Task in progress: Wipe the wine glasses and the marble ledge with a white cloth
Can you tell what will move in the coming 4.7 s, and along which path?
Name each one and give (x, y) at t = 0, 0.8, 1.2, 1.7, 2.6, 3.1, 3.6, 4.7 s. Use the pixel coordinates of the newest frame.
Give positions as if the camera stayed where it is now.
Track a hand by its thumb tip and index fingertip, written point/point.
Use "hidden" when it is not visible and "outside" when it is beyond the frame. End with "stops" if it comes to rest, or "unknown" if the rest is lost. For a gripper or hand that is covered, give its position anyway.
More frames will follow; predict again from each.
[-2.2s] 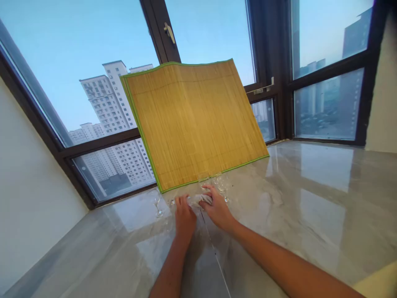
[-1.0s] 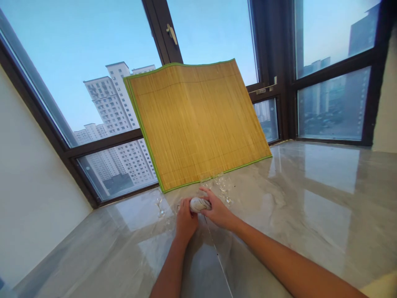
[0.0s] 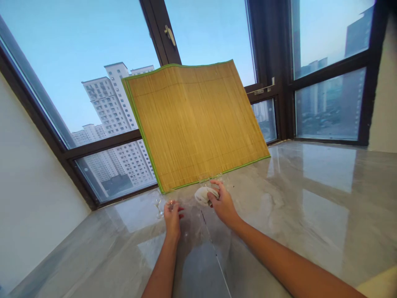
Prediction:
white cloth: (204, 195) (202, 202) (203, 203) (196, 220) (194, 226) (203, 214) (198, 222) (198, 205)
clear wine glass: (173, 202) (190, 201) (195, 203) (207, 187) stops
clear wine glass: (158, 205) (158, 205) (158, 205) (158, 204) (161, 205) (163, 205) (165, 205) (189, 208)
left hand: (180, 203)/(175, 202) (194, 204)/(191, 200) (198, 215)/(195, 201) (162, 213)/(161, 209) (172, 214)/(171, 213) (168, 211)/(163, 210) (170, 211)/(163, 209) (186, 210)/(193, 209)
right hand: (209, 193)/(210, 183) (207, 200)/(205, 190) (208, 201)/(205, 190) (200, 220)/(192, 210) (199, 224)/(197, 221) (210, 214)/(208, 211) (202, 219)/(196, 203) (204, 210)/(195, 192)

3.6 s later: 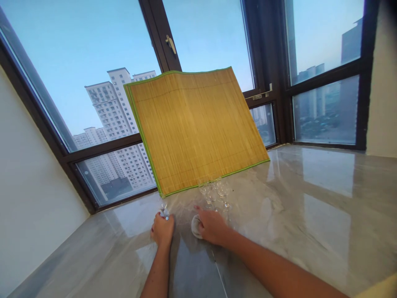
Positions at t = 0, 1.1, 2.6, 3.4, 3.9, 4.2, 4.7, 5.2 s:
white cloth: (197, 226) (197, 209) (193, 215) (191, 214) (193, 212) (194, 211) (192, 215) (192, 212)
clear wine glass: (164, 209) (188, 212) (187, 214) stops
left hand: (169, 215)/(162, 213) (185, 214)/(192, 213) (184, 214)/(189, 209) (178, 214)/(181, 208) (182, 214)/(184, 211) stops
right hand: (201, 224)/(195, 207) (203, 214)/(194, 196) (196, 228)/(190, 201) (198, 214)/(191, 203) (202, 208)/(194, 204) (202, 209)/(196, 199) (197, 222)/(187, 203) (199, 214)/(191, 202)

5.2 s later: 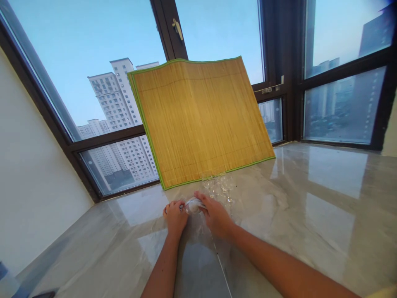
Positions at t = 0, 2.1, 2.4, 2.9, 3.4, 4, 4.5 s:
white cloth: (194, 204) (200, 197) (213, 181) (244, 179) (240, 180) stops
clear wine glass: (187, 207) (193, 205) (192, 201) (196, 200) (195, 202) (211, 204) (214, 206)
left hand: (184, 206)/(185, 205) (198, 210)/(200, 210) (199, 210)/(200, 205) (202, 211)/(200, 204) (199, 216)/(199, 208) (218, 218)/(213, 210) (218, 224)/(215, 215)
right hand: (202, 207)/(194, 195) (206, 200)/(204, 188) (219, 185)/(220, 173) (247, 180)/(251, 173) (243, 182)/(247, 175) stops

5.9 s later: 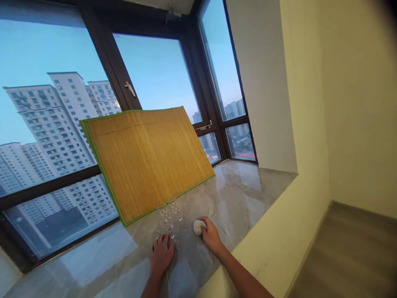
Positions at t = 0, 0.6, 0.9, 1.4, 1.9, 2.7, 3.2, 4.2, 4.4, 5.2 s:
white cloth: (199, 227) (201, 223) (201, 223) (202, 222) (200, 227) (205, 230) (205, 234) (189, 235) stops
left hand: (171, 242)/(169, 235) (172, 241)/(170, 234) (172, 241)/(170, 234) (173, 241)/(171, 234) (175, 241)/(172, 236) (171, 236)/(168, 229) (173, 234)/(173, 234) (175, 238)/(176, 237) (173, 237)/(175, 235) (168, 237)/(171, 236)
right hand: (203, 227)/(198, 221) (204, 224)/(201, 218) (204, 224)/(202, 218) (205, 224)/(202, 218) (204, 227)/(201, 222) (207, 230)/(204, 225) (206, 232)/(203, 227) (192, 235)/(188, 230) stops

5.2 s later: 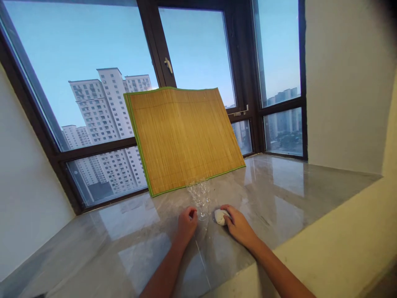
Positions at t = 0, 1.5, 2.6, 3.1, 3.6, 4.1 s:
clear wine glass: (198, 206) (196, 202) hidden (193, 200) stops

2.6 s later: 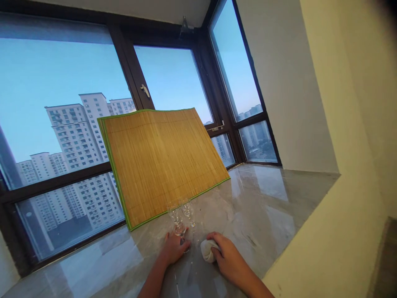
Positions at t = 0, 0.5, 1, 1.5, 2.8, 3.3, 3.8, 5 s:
clear wine glass: (175, 217) (175, 217) (175, 217) (175, 217) (143, 235) (134, 239) (127, 243) (125, 251)
clear wine glass: hidden (177, 227) (177, 227) (178, 226) (148, 242) (138, 248) (125, 257) (111, 271)

